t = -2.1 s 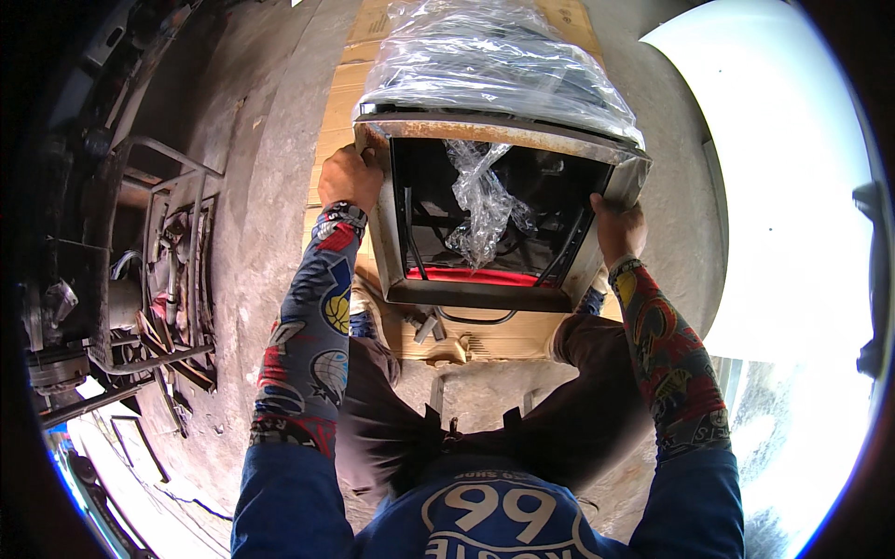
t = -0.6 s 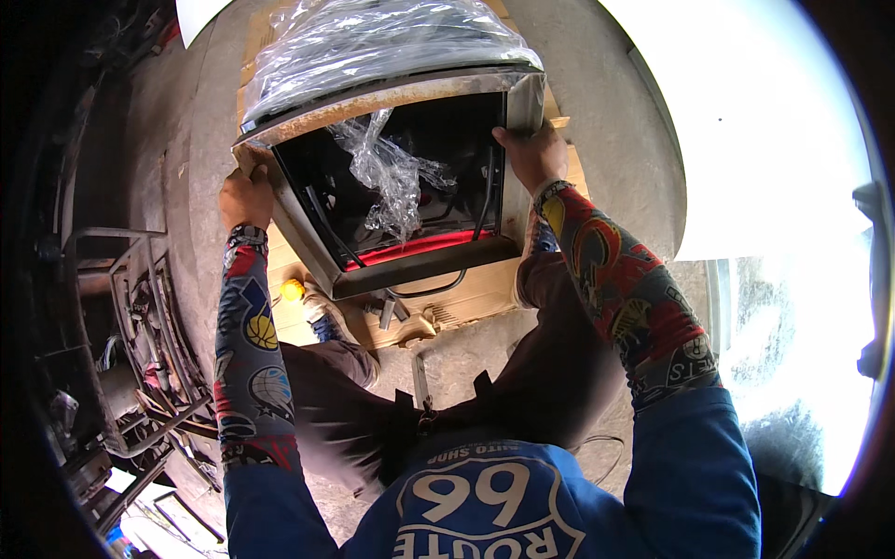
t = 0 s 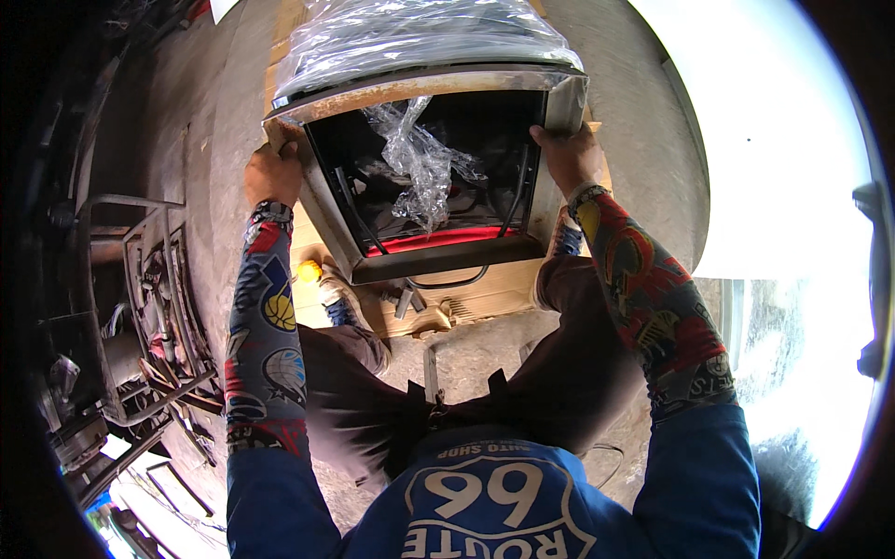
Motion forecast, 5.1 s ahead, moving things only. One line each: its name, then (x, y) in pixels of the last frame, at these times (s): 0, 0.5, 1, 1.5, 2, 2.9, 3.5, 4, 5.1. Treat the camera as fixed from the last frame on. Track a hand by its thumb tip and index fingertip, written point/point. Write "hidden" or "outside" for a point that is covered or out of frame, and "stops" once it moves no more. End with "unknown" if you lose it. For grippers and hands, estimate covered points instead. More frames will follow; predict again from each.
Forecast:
rusty square metal frame: (427, 175) (428, 177) (428, 175) (427, 174) (429, 173) (432, 175) (426, 169) (428, 156) (433, 174)

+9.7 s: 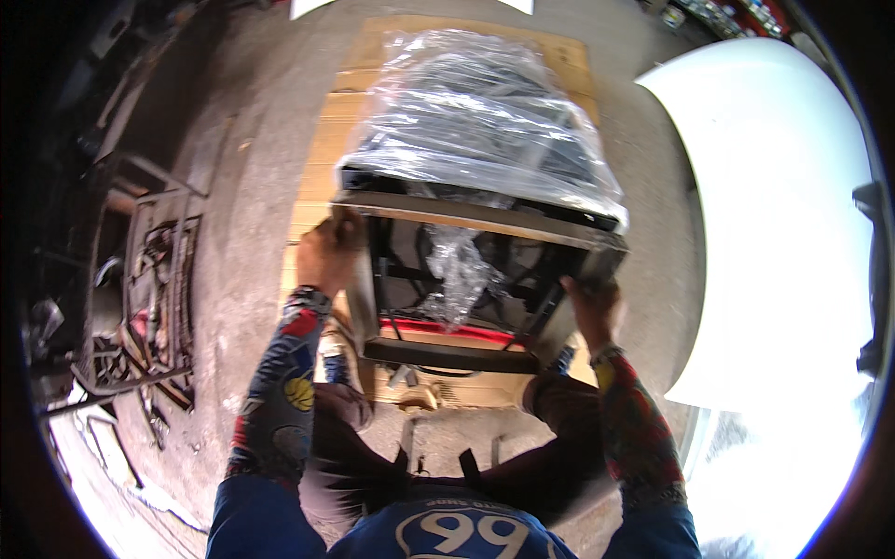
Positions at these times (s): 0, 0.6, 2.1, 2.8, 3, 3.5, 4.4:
rusty square metal frame: (468, 282) (468, 289) (466, 289) (469, 287) (468, 289) (469, 296) (463, 303)
left hand: (351, 220)/(343, 229) (344, 221)/(336, 221) (349, 217)/(339, 221) (352, 221)/(344, 214) (354, 223)/(343, 227) (360, 229)/(345, 236) (353, 238)/(345, 231)

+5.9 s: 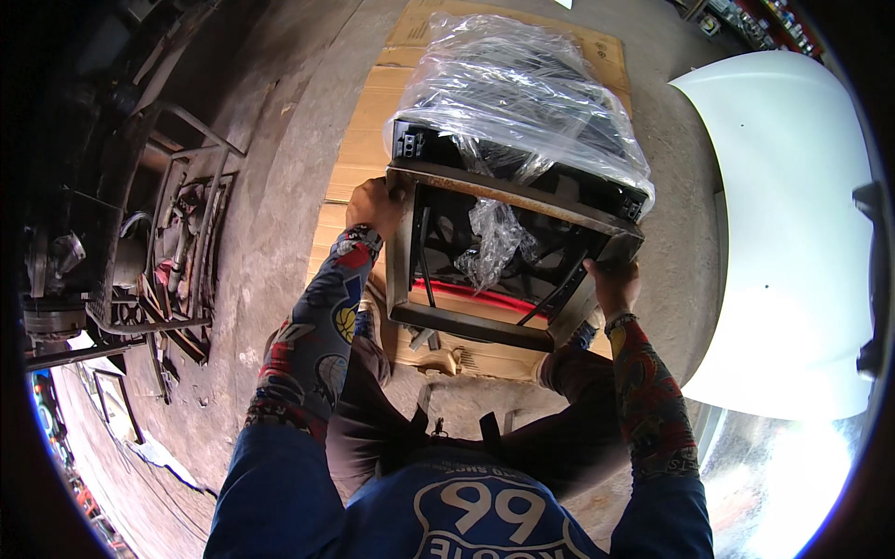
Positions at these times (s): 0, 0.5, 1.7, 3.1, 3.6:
rusty square metal frame: (501, 256) (501, 256) (499, 263) (472, 327) (464, 351)
left hand: (402, 189)/(386, 193) (403, 189)/(386, 194) (399, 197)/(388, 198) (381, 266)/(376, 254) (268, 364)/(264, 356)
right hand: (588, 267)/(606, 258) (588, 266)/(606, 259) (588, 268)/(604, 264) (574, 300)/(597, 295) (550, 254)/(555, 240)

